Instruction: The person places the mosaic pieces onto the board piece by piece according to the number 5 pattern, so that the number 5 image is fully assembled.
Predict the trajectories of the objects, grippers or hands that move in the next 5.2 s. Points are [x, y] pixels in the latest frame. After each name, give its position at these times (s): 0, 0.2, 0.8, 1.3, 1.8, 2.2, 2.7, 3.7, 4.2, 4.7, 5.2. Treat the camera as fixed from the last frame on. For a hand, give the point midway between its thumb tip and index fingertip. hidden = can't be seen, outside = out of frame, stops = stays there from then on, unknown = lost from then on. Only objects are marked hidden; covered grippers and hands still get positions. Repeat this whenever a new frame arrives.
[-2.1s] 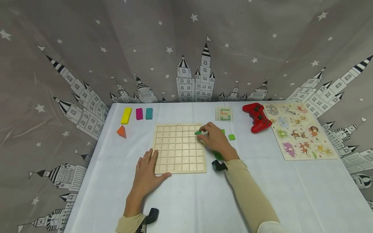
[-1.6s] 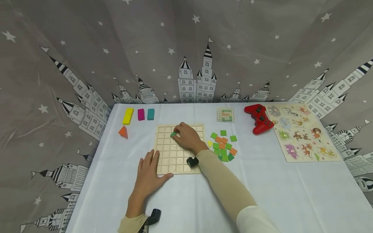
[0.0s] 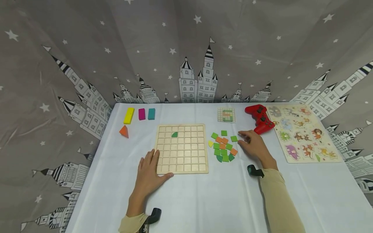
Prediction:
orange square tile: [234, 152] [234, 152] [235, 149] [236, 149] [237, 149] [222, 142] [182, 138] [174, 140] stops
right hand: [231, 136] [231, 139] [229, 149] [230, 150] [230, 149] [214, 142] [175, 139] [167, 141] [184, 136] [218, 139] [220, 139]

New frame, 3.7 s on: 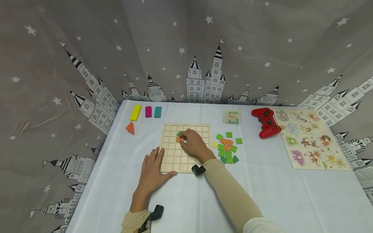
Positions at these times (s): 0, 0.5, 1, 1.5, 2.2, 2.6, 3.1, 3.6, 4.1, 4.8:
orange square tile: [230, 142] [230, 142] [230, 142] [232, 140] [228, 139] [202, 140] [179, 144] stops
right hand: [172, 139] [189, 135] [223, 141] [225, 141] [222, 140] [196, 141] [173, 144] [173, 145] [203, 141] [231, 141]

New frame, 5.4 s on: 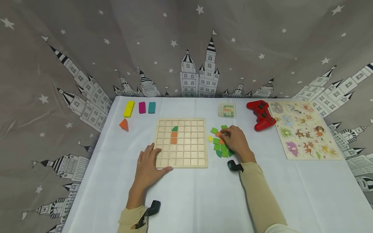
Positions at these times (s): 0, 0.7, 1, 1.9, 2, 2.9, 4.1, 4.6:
orange square tile: [219, 135] [221, 134] [212, 134] [180, 141] stops
orange square tile: [222, 142] [222, 142] [222, 142] [222, 142] [222, 142] [223, 142] [215, 136] [188, 141]
right hand: [213, 134] [214, 134] [204, 134] [173, 141] [174, 141] [216, 139] [209, 137] [183, 141]

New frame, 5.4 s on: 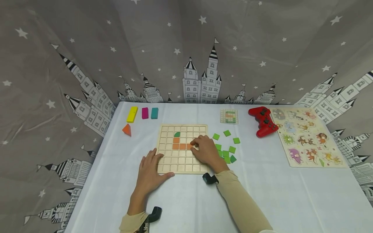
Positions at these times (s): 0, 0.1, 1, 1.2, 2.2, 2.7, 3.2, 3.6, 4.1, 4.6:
light green square tile: [237, 140] [237, 140] [237, 140] [236, 141] [191, 134] [183, 134] stops
light green square tile: [227, 133] [227, 133] [227, 133] [227, 133] [227, 133] [227, 133] [227, 133] [227, 133] [227, 133] [203, 134]
right hand: [184, 146] [185, 146] [231, 140] [231, 142] [186, 133] [178, 133] [193, 130] [221, 132] [220, 134] [195, 134]

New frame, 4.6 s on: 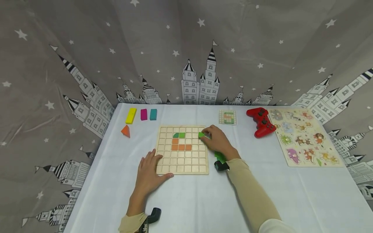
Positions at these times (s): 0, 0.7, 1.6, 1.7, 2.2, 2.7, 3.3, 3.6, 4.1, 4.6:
light green square tile: [202, 135] [188, 135] stops
light green square tile: [215, 137] [215, 137] [215, 137] [215, 137] [216, 136] [206, 135] [195, 136] stops
yellow quarter-circle tile: [211, 146] [211, 146] [211, 146] [211, 146] [211, 146] [211, 146] [211, 145] [211, 145] [211, 144] [215, 137]
right hand: [194, 135] [182, 135] [203, 134] [207, 135] [210, 136] [199, 134] [189, 135] [189, 135] [204, 143] [209, 135]

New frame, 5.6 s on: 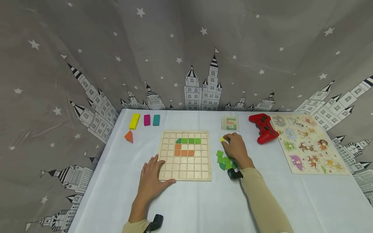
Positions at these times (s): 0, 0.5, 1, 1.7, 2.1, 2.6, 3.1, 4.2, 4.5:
yellow quarter-circle tile: [223, 140] [221, 140] [199, 153] stops
light green square tile: [233, 155] [233, 155] [233, 155] [233, 155] [233, 155] [233, 155] [222, 154] [198, 159] [198, 159]
right hand: [215, 139] [213, 141] [191, 152] [190, 152] [220, 150] [228, 156] [216, 155] [197, 158] [213, 154]

